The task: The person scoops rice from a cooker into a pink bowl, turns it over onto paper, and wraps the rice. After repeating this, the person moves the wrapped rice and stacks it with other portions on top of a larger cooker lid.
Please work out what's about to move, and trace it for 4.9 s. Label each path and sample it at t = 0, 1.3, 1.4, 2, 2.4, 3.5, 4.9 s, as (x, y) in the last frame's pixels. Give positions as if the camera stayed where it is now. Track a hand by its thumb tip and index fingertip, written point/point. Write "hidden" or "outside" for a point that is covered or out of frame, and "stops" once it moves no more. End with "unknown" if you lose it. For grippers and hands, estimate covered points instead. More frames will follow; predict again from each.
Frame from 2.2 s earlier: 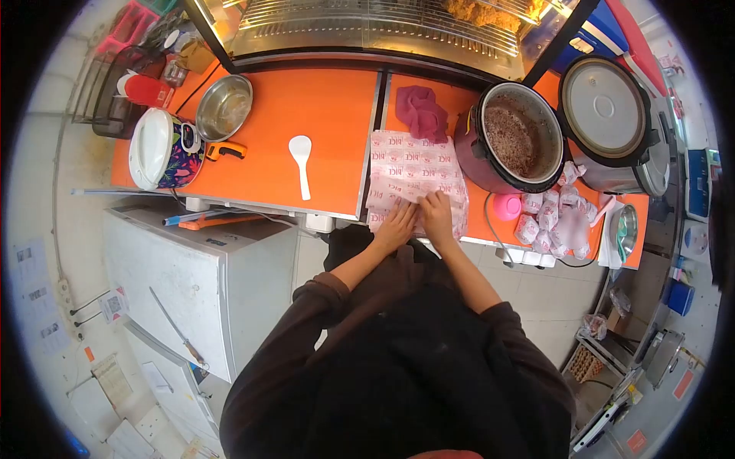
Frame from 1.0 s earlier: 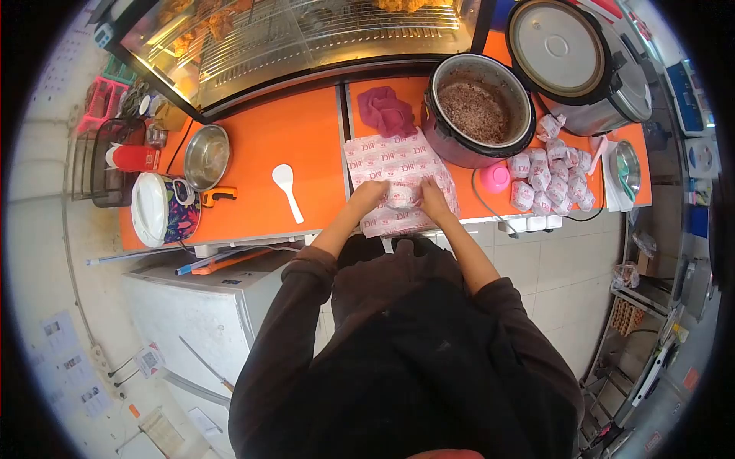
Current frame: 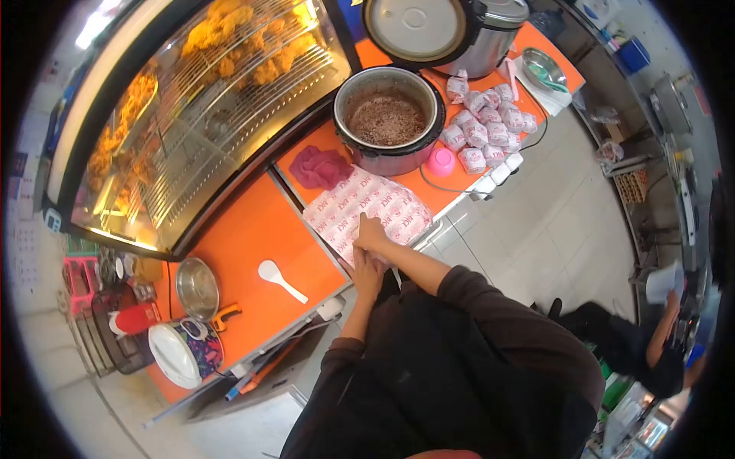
magenta cloth: (319, 168) (319, 168) (317, 165) (333, 209) stops
paper-wrapped rice portion: hidden (401, 216) (398, 215) (425, 199) (534, 122) (526, 104) (526, 104)
gray power cord: (434, 185) (434, 185) (434, 185) (434, 185) (434, 185) (443, 189) (458, 168)
left hand: (378, 259)/(365, 245) (342, 191)/(328, 173) (330, 184)/(320, 165) (373, 242)/(367, 225) (431, 207)/(432, 200) (453, 189)/(454, 196) (459, 189)/(448, 187)
right hand: (352, 243)/(364, 223) (397, 208)/(393, 205) (394, 207)/(391, 202) (431, 179)/(416, 185) (547, 114)/(539, 120) (493, 207)/(498, 204) (541, 133)/(536, 130)

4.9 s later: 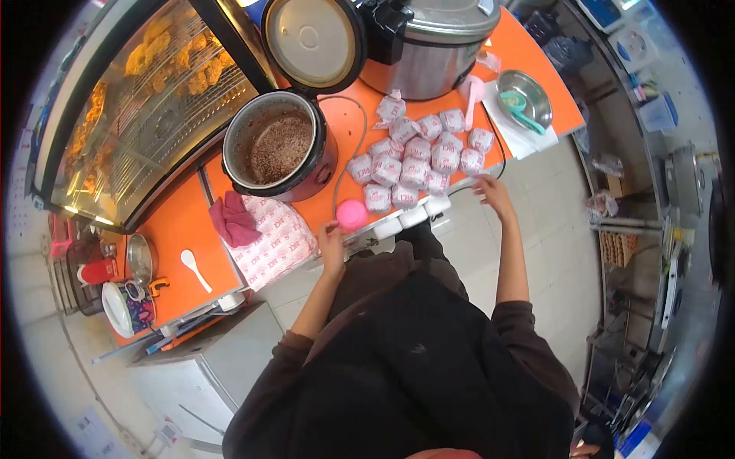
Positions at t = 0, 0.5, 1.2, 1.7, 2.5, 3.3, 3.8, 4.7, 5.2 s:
paper-wrapped rice portion: (481, 140) (481, 140) (481, 140) (481, 140) (509, 45) outside stops
paper-wrapped rice portion: (471, 162) (466, 161) outside outside stops
paper-wrapped rice portion: (377, 197) (377, 197) (377, 199) (382, 195) (362, 190) (425, 96) outside outside outside
paper-wrapped rice portion: (444, 160) (444, 160) (444, 160) (444, 160) (444, 160) (444, 160) (444, 160) (479, 0) outside
left hand: (342, 230)/(336, 223) (362, 223)/(342, 202) (389, 208)/(361, 201) (396, 210)/(369, 186) (364, 208)/(361, 180) (435, 127)/(412, 79) (413, 203)/(379, 178) (394, 173)/(364, 156) outside
right hand: (475, 182)/(474, 176) (465, 176)/(466, 145) outside (486, 17)/(481, 7) (499, 44)/(515, 29) (434, 106)/(427, 67) outside (480, 8)/outside outside

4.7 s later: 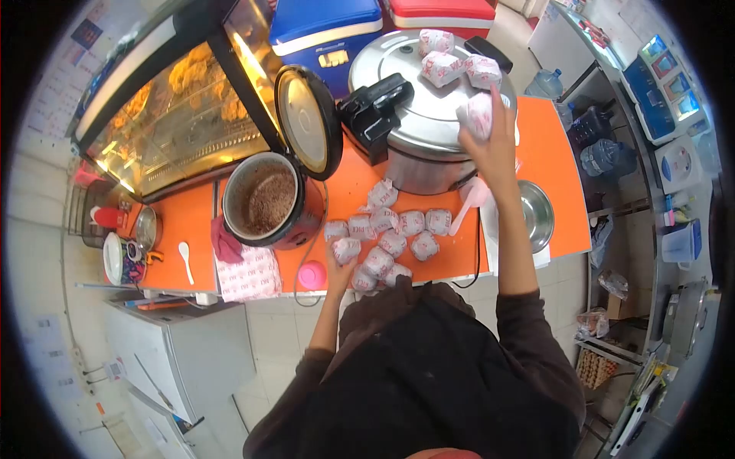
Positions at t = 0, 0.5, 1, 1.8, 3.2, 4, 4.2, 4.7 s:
paper-wrapped rice portion: (479, 115) (463, 84) (464, 77) stops
paper-wrapped rice portion: (346, 249) hidden hidden (383, 66) stops
paper-wrapped rice portion: (425, 246) (425, 246) (421, 251) (434, 97) stops
paper-wrapped rice portion: (378, 262) (378, 262) (378, 262) (402, 223) hidden hidden hidden hidden
paper-wrapped rice portion: (438, 221) (438, 221) (438, 221) (438, 221) (462, 36) stops
paper-wrapped rice portion: (364, 279) (364, 279) (364, 279) (364, 279) (369, 278) (421, 25) (432, 42) (418, 48)
paper-wrapped rice portion: (396, 275) (396, 275) (396, 275) (396, 275) (396, 275) (415, 262) (467, 194) (481, 106)
left hand: (357, 259)/(335, 236) (405, 49)/(391, 34) (433, 120)/(421, 116) (404, 238)/(410, 197) (364, 297)/(369, 266) (440, 49)/(416, 7) (434, 56)/(437, 28) (410, 173)/(422, 166)
right hand: (464, 132)/(494, 88) (465, 111)/(482, 84) (421, 261)/(416, 242) (486, 136)/(490, 119) (453, 45)/(456, 23) (416, 270)/(408, 250) (466, 210)/(460, 172) (474, 117)/(501, 89)

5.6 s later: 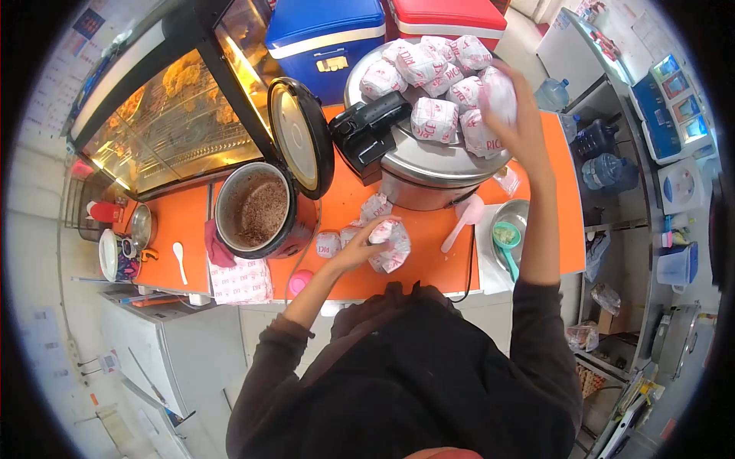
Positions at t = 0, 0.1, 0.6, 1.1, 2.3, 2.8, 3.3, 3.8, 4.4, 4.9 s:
crumpled wrapping paper: (374, 209) (374, 209) (374, 209) (374, 209) (374, 209) (374, 209) (374, 209) (374, 209) (383, 204) (412, 275)
paper-wrapped rice portion: (498, 98) (473, 66) (470, 66) (470, 66) (470, 66) (470, 66) (470, 66) (470, 66) (470, 66) hidden
paper-wrapped rice portion: (390, 242) (389, 244) (436, 149) (508, 117) stops
paper-wrapped rice portion: (381, 258) (381, 258) (381, 258) (384, 254) (501, 59) (502, 58) (502, 58) (502, 58) (502, 58) hidden
paper-wrapped rice portion: (328, 243) (328, 243) (328, 243) (328, 243) (325, 242) (336, 256) (333, 259) (394, 64) (386, 71) (386, 71)
paper-wrapped rice portion: (350, 238) (350, 238) (350, 238) (350, 238) (350, 238) (350, 239) (399, 258) (453, 90) stops
left hand: (389, 248)/(395, 219) (366, 241)/(393, 216) (439, 170)/(451, 124) (387, 263)/(391, 239) (362, 255)/(348, 221) (346, 268)/(340, 243) (339, 273)/(340, 237) (411, 82)/(376, 37) (383, 162)/(382, 139) (391, 272)/(408, 277)
right hand: (481, 106)/(494, 66) (469, 77)/(474, 43) (454, 151)/(441, 119) (507, 111)/(512, 100) (505, 41)/(495, 49) (351, 265)/(339, 253) (407, 268)/(390, 255) (448, 113)/(447, 69) (366, 220)/(359, 208) (401, 275)/(405, 261)

